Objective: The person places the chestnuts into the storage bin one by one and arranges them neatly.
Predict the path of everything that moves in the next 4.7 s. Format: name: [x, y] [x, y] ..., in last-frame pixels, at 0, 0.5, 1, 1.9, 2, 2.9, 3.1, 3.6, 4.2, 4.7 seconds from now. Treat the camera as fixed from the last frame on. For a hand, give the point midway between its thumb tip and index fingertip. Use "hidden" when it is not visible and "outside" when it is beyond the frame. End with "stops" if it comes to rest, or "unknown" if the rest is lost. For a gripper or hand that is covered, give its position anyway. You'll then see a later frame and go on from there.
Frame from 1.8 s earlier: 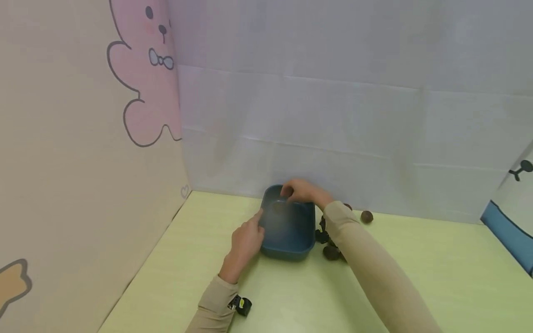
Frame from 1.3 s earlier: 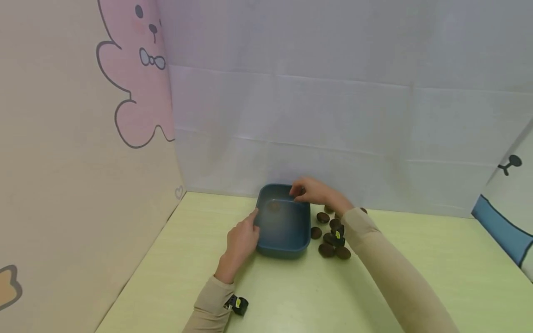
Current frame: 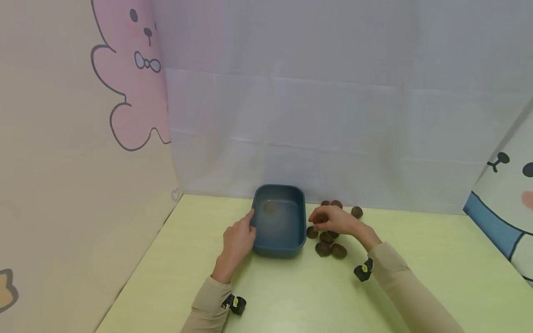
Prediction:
brown chestnut: [312, 232] [312, 232] [312, 230] [300, 208] [297, 206] [272, 201] [269, 201] [266, 205] stops
right hand: [311, 225] [310, 231] [310, 229] [296, 208] [292, 207] [266, 206] [262, 206] [262, 212] stops

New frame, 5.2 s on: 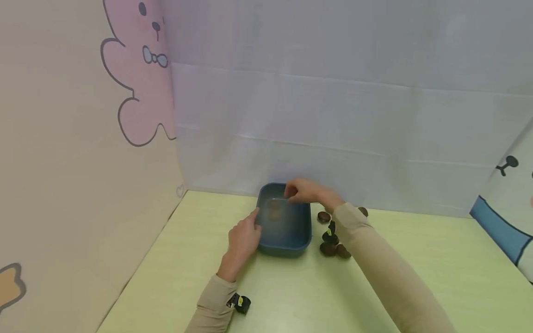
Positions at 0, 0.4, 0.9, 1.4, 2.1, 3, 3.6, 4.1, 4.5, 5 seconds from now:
brown chestnut: [323, 217] [323, 217] [323, 217] [323, 217] [323, 217] [324, 207] [317, 202] [305, 202] [295, 205] [282, 207]
right hand: [286, 200] [298, 200] [311, 201] [322, 210] [323, 217] [322, 208] [313, 203] [298, 204] [287, 207] [275, 212]

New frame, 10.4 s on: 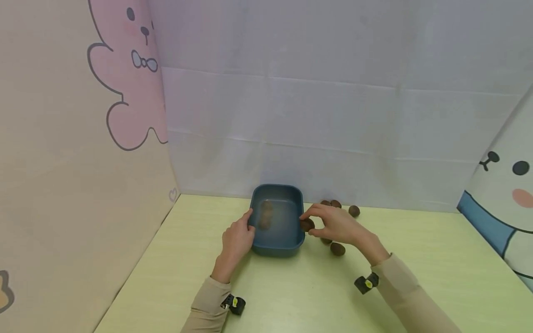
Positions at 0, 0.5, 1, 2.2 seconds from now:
brown chestnut: [307, 224] [291, 219] [275, 216] [263, 227]
right hand: [304, 227] [287, 223] [269, 222] [257, 230]

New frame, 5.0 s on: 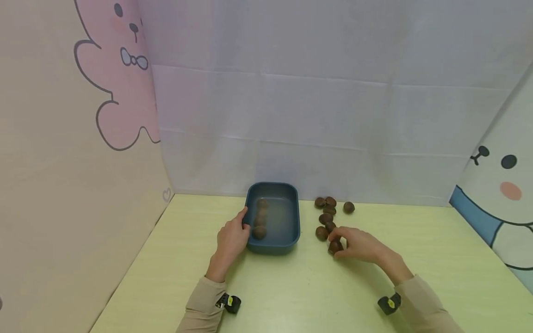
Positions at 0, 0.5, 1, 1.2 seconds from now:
brown chestnut: [335, 247] [333, 242] [326, 232] [320, 228]
right hand: [331, 248] [328, 245] [321, 235] [318, 229]

